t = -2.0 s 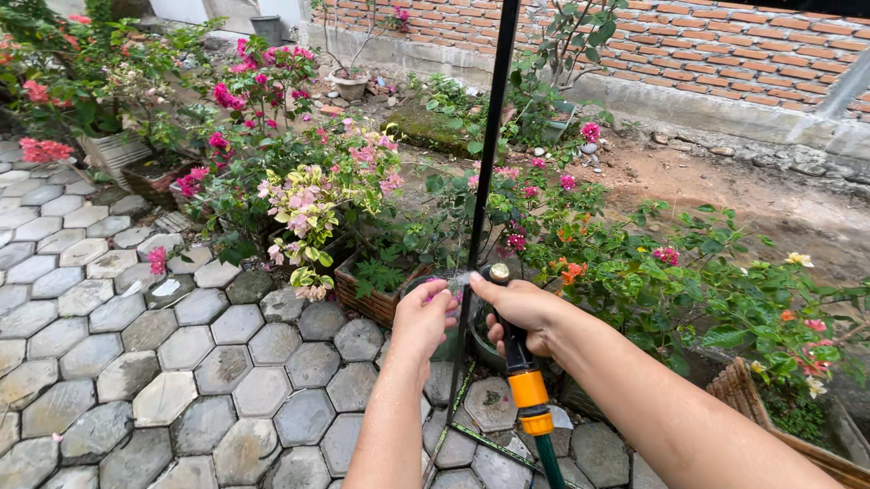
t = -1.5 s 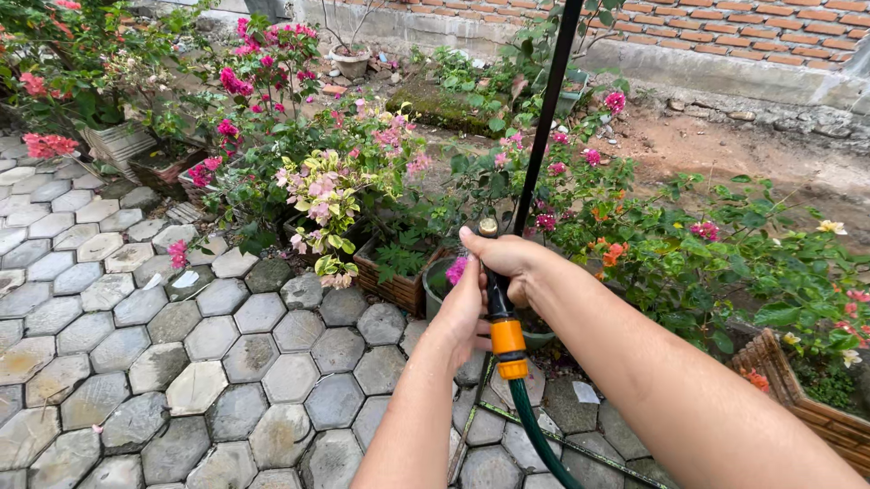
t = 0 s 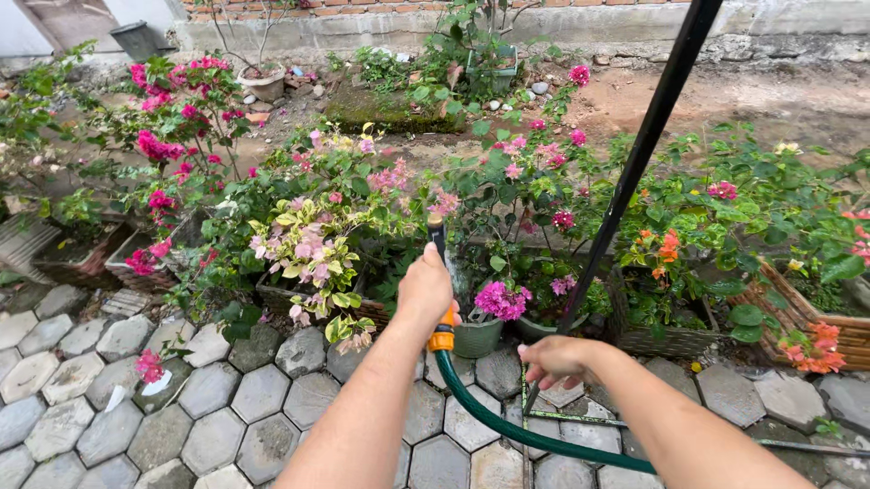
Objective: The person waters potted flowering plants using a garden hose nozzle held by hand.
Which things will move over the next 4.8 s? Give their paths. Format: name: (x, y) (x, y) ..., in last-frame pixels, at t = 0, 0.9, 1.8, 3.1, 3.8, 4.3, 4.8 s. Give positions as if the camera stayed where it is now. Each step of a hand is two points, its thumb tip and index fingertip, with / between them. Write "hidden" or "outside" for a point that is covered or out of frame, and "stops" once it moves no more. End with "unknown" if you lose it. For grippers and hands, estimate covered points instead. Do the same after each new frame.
black and orange spray nozzle on green garden hose: (439, 285) (401, 284) (385, 287) (476, 337) (521, 365) (529, 368) (532, 366)
left hand: (429, 243)/(447, 273) (404, 243)/(416, 271) (395, 243)/(403, 278) (465, 314)/(478, 327) (420, 296)/(428, 288) (407, 284)/(414, 279) (408, 288)/(414, 281)
right hand: (520, 350)/(523, 363) (471, 265)/(468, 282) (449, 260)/(452, 278) (471, 264)/(465, 297) (497, 296)/(508, 318) (504, 302)/(517, 325) (510, 296)/(528, 315)

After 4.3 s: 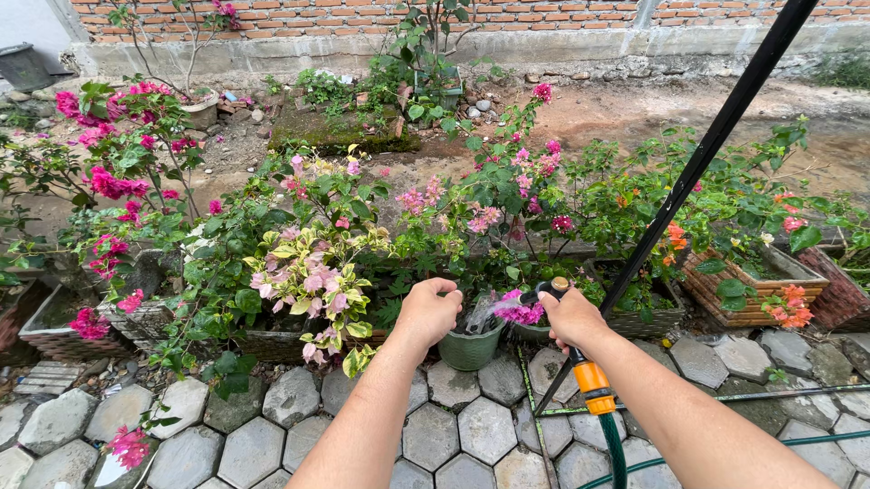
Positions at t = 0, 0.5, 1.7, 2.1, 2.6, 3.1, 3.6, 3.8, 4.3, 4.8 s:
black and orange spray nozzle on green garden hose: (576, 350) (580, 348) (580, 348) (580, 347) (573, 341) (538, 328) (517, 326) (514, 324) (512, 327) (509, 321)
left hand: (458, 295)/(456, 290) (459, 299)/(455, 292) (444, 282)/(441, 275) (447, 288)/(444, 282) (442, 290)/(439, 283) (410, 278)/(408, 273) (391, 283)/(390, 278) (391, 282)/(390, 278) (386, 280)/(383, 274) (386, 280)/(383, 274)
right hand: (540, 296)/(553, 314) (547, 289)/(563, 303) (546, 294)/(560, 302) (543, 299)/(554, 305) (535, 290)/(558, 293) (497, 278)/(508, 274) (471, 282)/(482, 277) (468, 282)/(482, 277) (464, 281)/(478, 281) (460, 271)/(478, 271)

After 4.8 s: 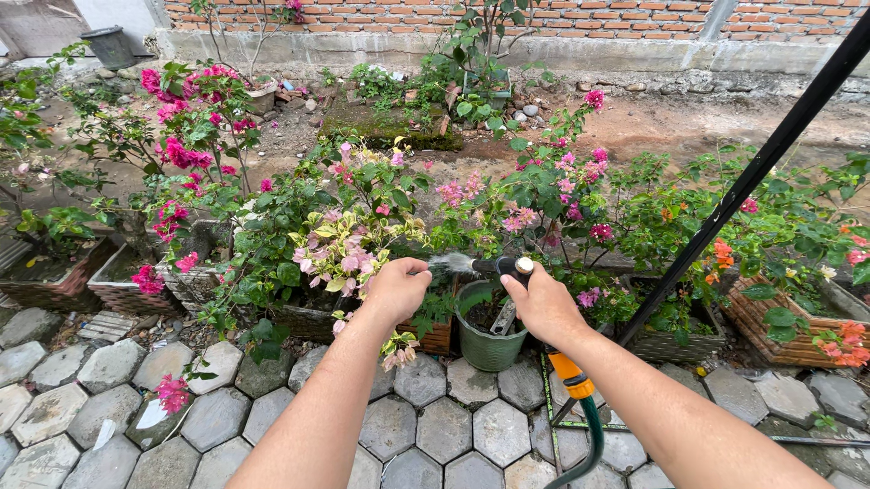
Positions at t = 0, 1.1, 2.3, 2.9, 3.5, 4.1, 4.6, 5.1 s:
black and orange spray nozzle on green garden hose: (549, 334) (567, 333) (550, 328) (547, 333) (556, 333) (562, 329) (566, 325) (548, 322)
right hand: (504, 277)/(522, 279) (525, 282)/(546, 279) (508, 274)/(527, 273) (499, 283)/(513, 283) (510, 286)/(527, 291) (520, 278)/(539, 275) (524, 274)/(544, 273) (505, 274)/(523, 271)

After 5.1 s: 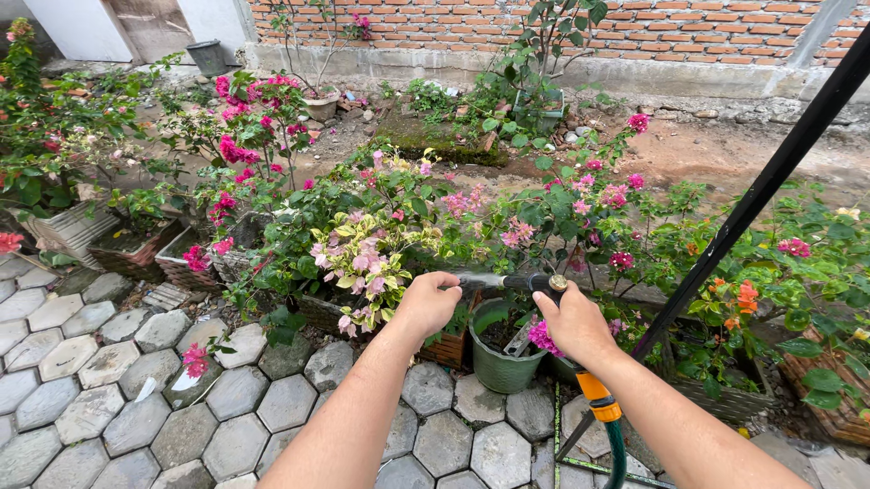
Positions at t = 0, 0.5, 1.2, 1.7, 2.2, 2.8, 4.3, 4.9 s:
black and orange spray nozzle on green garden hose: (579, 350) (582, 357) (483, 305) (386, 287) (368, 290) (356, 270) (312, 281) (268, 303)
left hand: (458, 292)/(456, 283) (454, 298)/(452, 289) (340, 262)/(344, 254) (289, 259)/(293, 251) (283, 253)/(290, 247) (277, 234)/(284, 229) (246, 223)/(263, 223) (213, 238)/(232, 233)
right hand: (538, 294)/(558, 294) (541, 308)/(552, 312) (458, 287)/(470, 289) (347, 241)/(361, 253) (327, 239)/(341, 256) (322, 223)/(338, 241) (303, 227)/(311, 247) (270, 243)/(276, 268)

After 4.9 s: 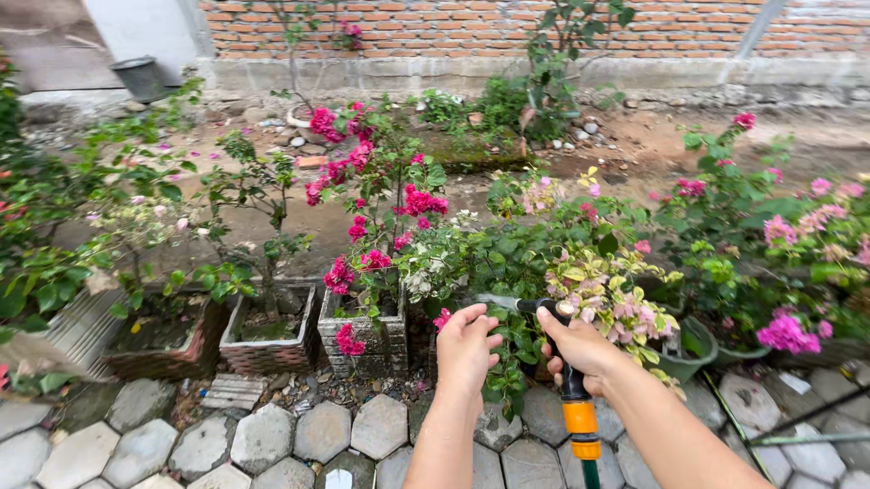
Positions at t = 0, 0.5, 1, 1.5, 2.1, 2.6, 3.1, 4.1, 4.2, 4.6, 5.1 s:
black and orange spray nozzle on green garden hose: (572, 382) (532, 434) (534, 446) (541, 444) (550, 449) (549, 449) (548, 449) (554, 451) stops
left hand: (485, 320)/(486, 307) (404, 333)/(413, 320) (391, 348)/(399, 331) stops
right hand: (539, 310)/(548, 337) (505, 354)/(518, 386) (502, 366)/(516, 396) (513, 361)/(525, 385) (516, 366)/(530, 400) (514, 366)/(528, 403) (511, 368)/(527, 400) (512, 375)/(528, 408) (514, 372)/(531, 408) (517, 374)/(535, 411) (518, 372)/(534, 401)

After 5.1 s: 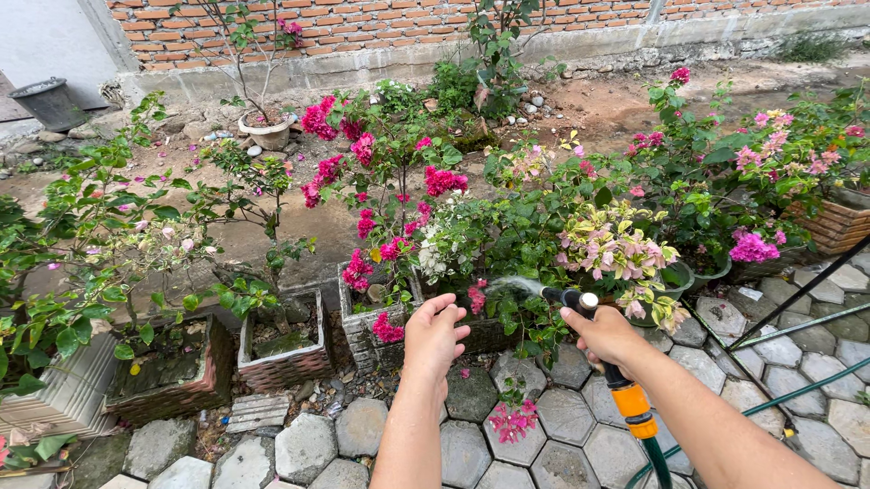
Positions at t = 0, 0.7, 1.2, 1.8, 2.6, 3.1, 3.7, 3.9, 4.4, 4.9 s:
black and orange spray nozzle on green garden hose: (613, 369) (617, 372) (614, 370) (611, 363) (611, 338) (607, 326) (540, 288) (541, 282) stops
left hand: (454, 309)/(455, 296) (451, 310)/(452, 297) (448, 309)/(449, 297) (439, 303)/(439, 290) (451, 299)/(448, 288) (444, 283)/(438, 273) (407, 281)/(400, 270) (403, 281)/(396, 270) (410, 285)/(401, 274) (415, 276)/(405, 267)
right hand: (563, 312)/(580, 335) (564, 317)/(581, 339) (562, 316)/(581, 339) (563, 308)/(579, 330) (568, 293)/(583, 314) (565, 285)/(579, 304) (490, 254)/(499, 262) (490, 244)/(500, 253) (485, 247)/(489, 256) (487, 250)/(493, 262)

